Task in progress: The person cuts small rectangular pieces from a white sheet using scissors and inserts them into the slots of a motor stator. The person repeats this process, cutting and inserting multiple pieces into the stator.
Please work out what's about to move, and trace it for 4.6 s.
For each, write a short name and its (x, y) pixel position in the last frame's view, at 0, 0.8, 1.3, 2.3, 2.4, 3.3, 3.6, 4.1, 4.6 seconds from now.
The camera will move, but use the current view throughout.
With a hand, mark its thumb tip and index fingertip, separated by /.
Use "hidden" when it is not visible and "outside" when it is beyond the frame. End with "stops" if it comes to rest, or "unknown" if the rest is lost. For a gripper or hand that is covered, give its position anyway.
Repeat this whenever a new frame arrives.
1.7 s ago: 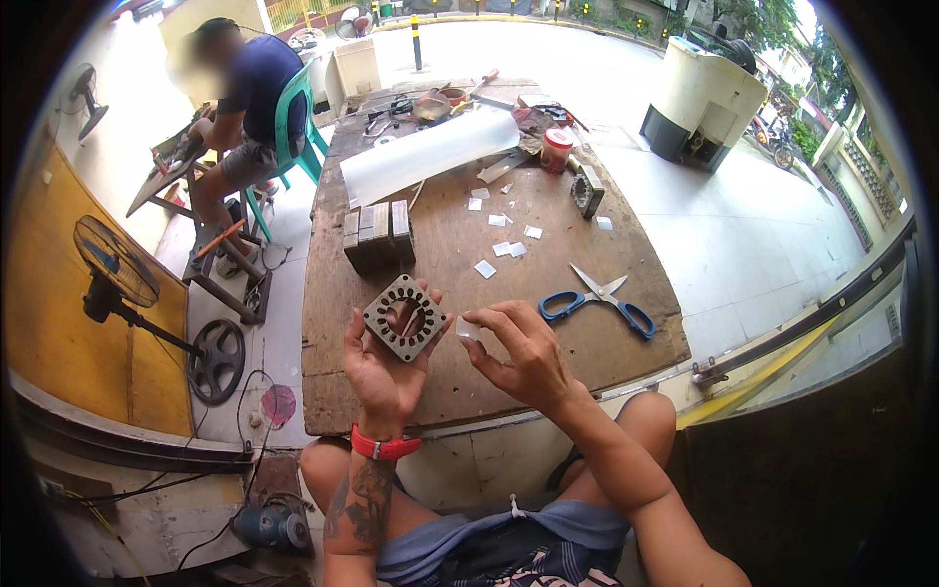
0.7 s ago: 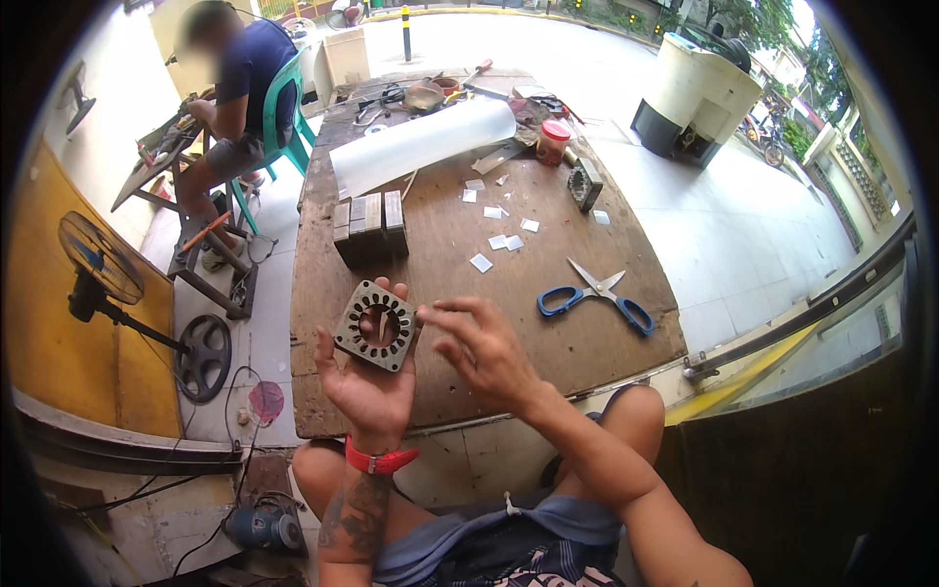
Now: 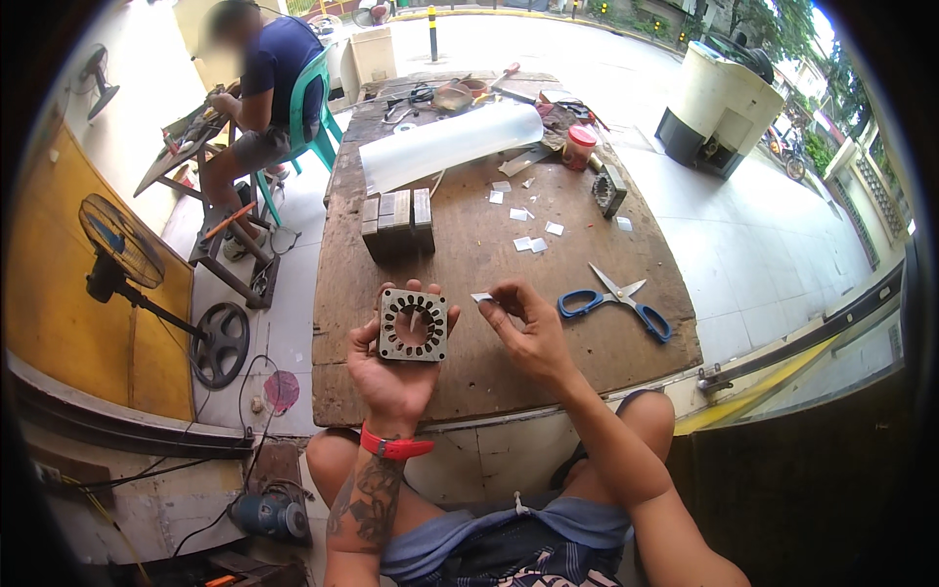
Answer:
square metal motor stator: (412, 324) (427, 340) (411, 334) (401, 311) (413, 315) (440, 338) (429, 335) (400, 320) (435, 330)
small white rectangular piece: (481, 298) (451, 329) hidden hidden hidden hidden hidden hidden hidden
small white rectangular piece: (496, 197) (496, 197) (496, 197) (494, 270) (499, 318) (461, 329) hidden hidden hidden
small white rectangular piece: (555, 227) (555, 227) (555, 227) (555, 227) (555, 227) (555, 227) (555, 227) (553, 229) (488, 311)
left hand: (370, 323)/(391, 282) (397, 343)/(404, 293) (369, 331)/(388, 290) (345, 298)/(382, 272) (359, 298)/(396, 275) (391, 324)/(423, 296) (371, 324)/(407, 295) (337, 308)/(383, 277) (381, 315)/(421, 287)
right hand: (483, 306)/(488, 297) (464, 345)/(457, 323) (452, 351)/(443, 323) (508, 284)/(506, 261) (510, 317)/(505, 295) (493, 348)/(471, 328) (458, 359)/(459, 320) (560, 229)/(568, 224) (494, 324)/(491, 296)

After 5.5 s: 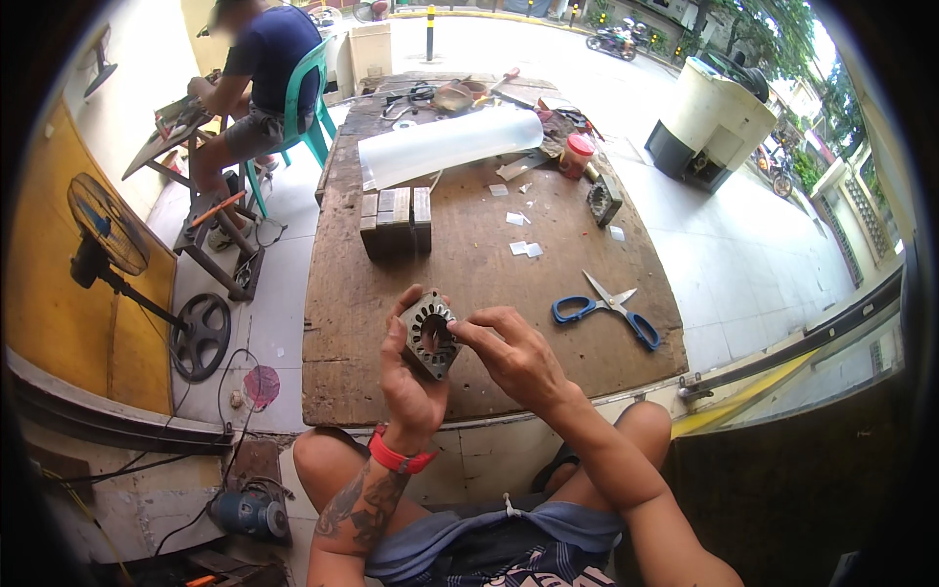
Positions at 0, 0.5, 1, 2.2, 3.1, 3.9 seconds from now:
square metal motor stator: (431, 335) (426, 333) (421, 332) (414, 319) (423, 330) (396, 314)
small white rectangular piece: (533, 249) (533, 249) (533, 249) (476, 349) (449, 321) hidden
right hand: (474, 345)/(453, 322) (461, 347)/(454, 329) (450, 356)/(451, 325) (477, 355)/(473, 327) (463, 345)/(453, 316) (511, 267)/(513, 257)

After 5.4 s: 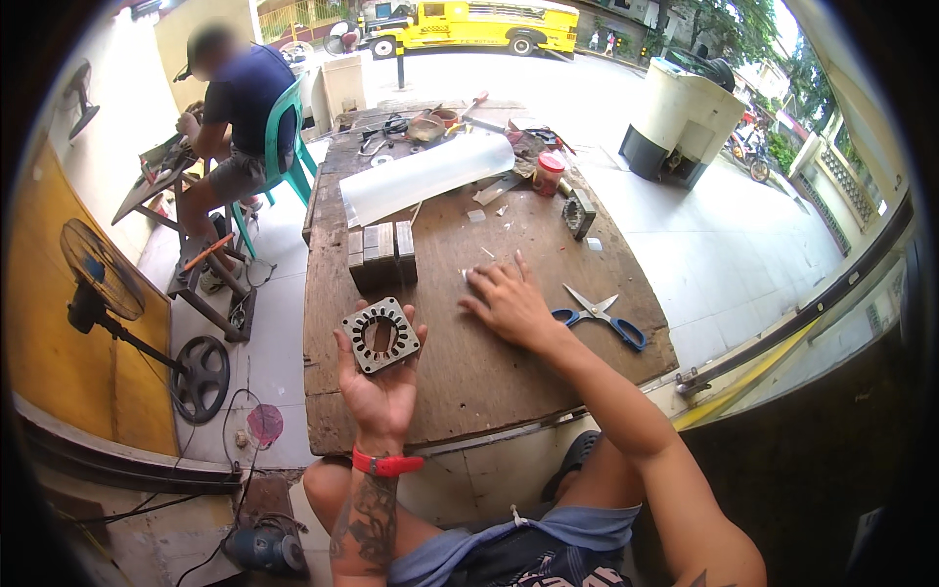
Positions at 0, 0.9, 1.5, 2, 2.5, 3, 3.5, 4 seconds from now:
square metal motor stator: (380, 335) (436, 359) (434, 360) (420, 353) (469, 300) (493, 321) stops
blue-handled scissors: (596, 313) (596, 313) (596, 313) (596, 313) (567, 306) (557, 302) (550, 301) (560, 305)
curled translucent white sheet: (427, 176) (427, 176) (427, 176) (427, 176) (427, 176) (435, 172) (407, 139) (492, 215)
small white rectangular piece: (468, 273) (478, 343) (450, 343) hidden hidden hidden hidden hidden
left hand: (333, 331)/(367, 302) (384, 351)/(413, 320) (388, 353)/(414, 321) (426, 344)/(413, 316) (485, 325)/(461, 278) (394, 192)/(362, 182) (365, 97)/(360, 82) (396, 133)/(388, 71)
right hand: (460, 303)/(472, 271) (475, 357)/(478, 332) (466, 370)/(457, 341) (472, 386)/(468, 341) (530, 344)/(540, 320) (542, 348)/(569, 307) (542, 353)/(562, 310) (623, 253)/(595, 224)

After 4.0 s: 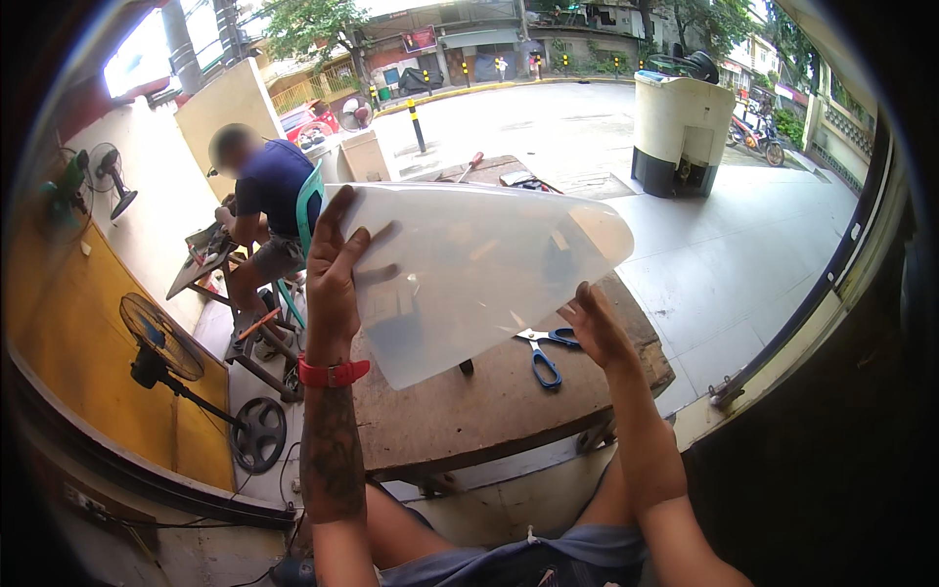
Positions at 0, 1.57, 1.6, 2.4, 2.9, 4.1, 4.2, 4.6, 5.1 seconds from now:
blue-handled scissors: (536, 338) (543, 352) (551, 356) (491, 416) (485, 403) stops
curled translucent white sheet: (469, 271) (534, 297) (533, 295) (530, 305) (530, 304) (528, 302) (528, 302) (528, 302) (516, 303)
left hand: (362, 233)/(349, 187) (463, 333)/(460, 316) (463, 333)/(460, 317) (466, 350)/(462, 331) (466, 349)/(461, 331) (466, 349)/(461, 332) (466, 350)/(461, 332) (466, 350)/(460, 332) (457, 345)/(448, 315)
right hand: (573, 282)/(565, 260) (577, 376)/(576, 349) (580, 379)/(577, 353) (477, 432)/(486, 441) (470, 413)/(482, 428) (473, 410)/(480, 428) (475, 408)/(480, 428) (473, 408)/(478, 427) (475, 427)/(486, 418)

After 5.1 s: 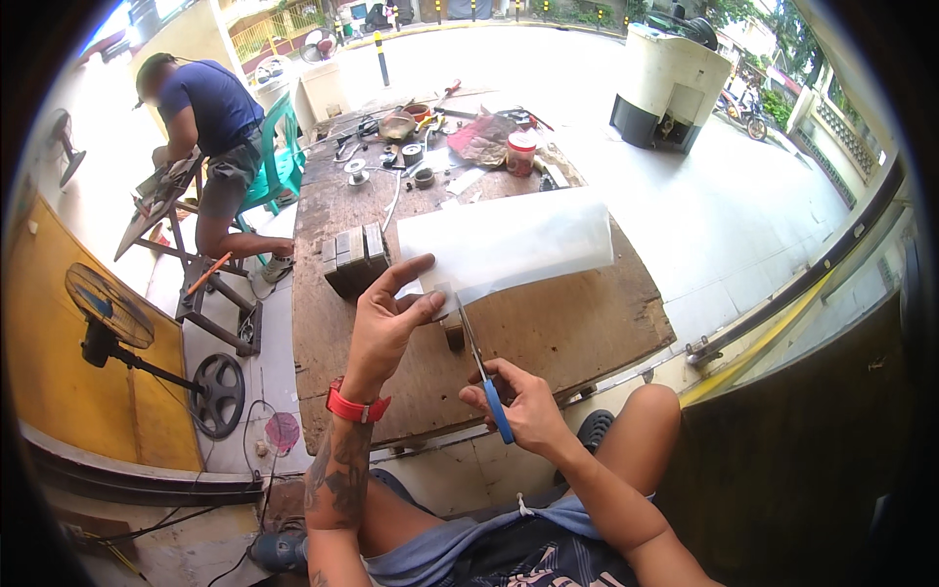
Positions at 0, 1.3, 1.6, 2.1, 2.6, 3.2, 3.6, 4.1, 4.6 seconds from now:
blue-handled scissors: (480, 367) (482, 406) (480, 409) (486, 424) (490, 441) (490, 437) (493, 446) stops
curled translucent white sheet: (506, 244) (515, 294) (511, 292) (516, 301) (511, 309) (506, 310) (502, 309) (509, 318) (506, 321)
left hand: (440, 296)/(428, 257) (458, 389)/(434, 334) (455, 395)/(431, 341) (444, 360)/(423, 314) (449, 391)/(425, 337) (455, 403)/(434, 350) (440, 383)/(421, 334) (449, 407)/(430, 353) (451, 418)/(432, 364)
right hand: (463, 395)/(473, 381) (465, 442)/(476, 419) (463, 447)/(474, 423) (470, 454)/(476, 439) (468, 464)/(478, 442) (469, 460)/(476, 443) (475, 470)/(479, 443) (481, 478)/(483, 448) (482, 473)/(479, 446)

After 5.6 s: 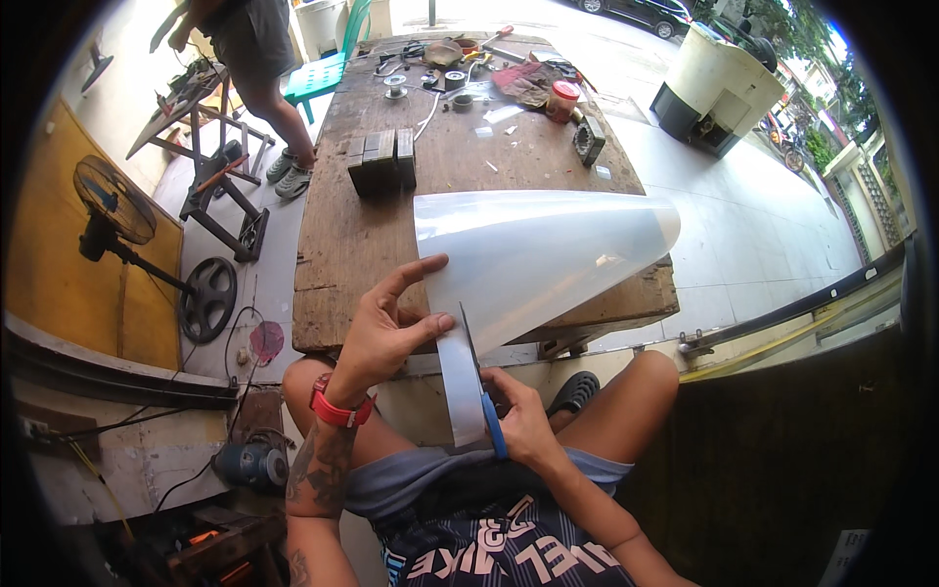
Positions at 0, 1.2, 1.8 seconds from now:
left hand: (450, 320)/(439, 260) (442, 296)/(426, 239) (437, 313)/(421, 250)

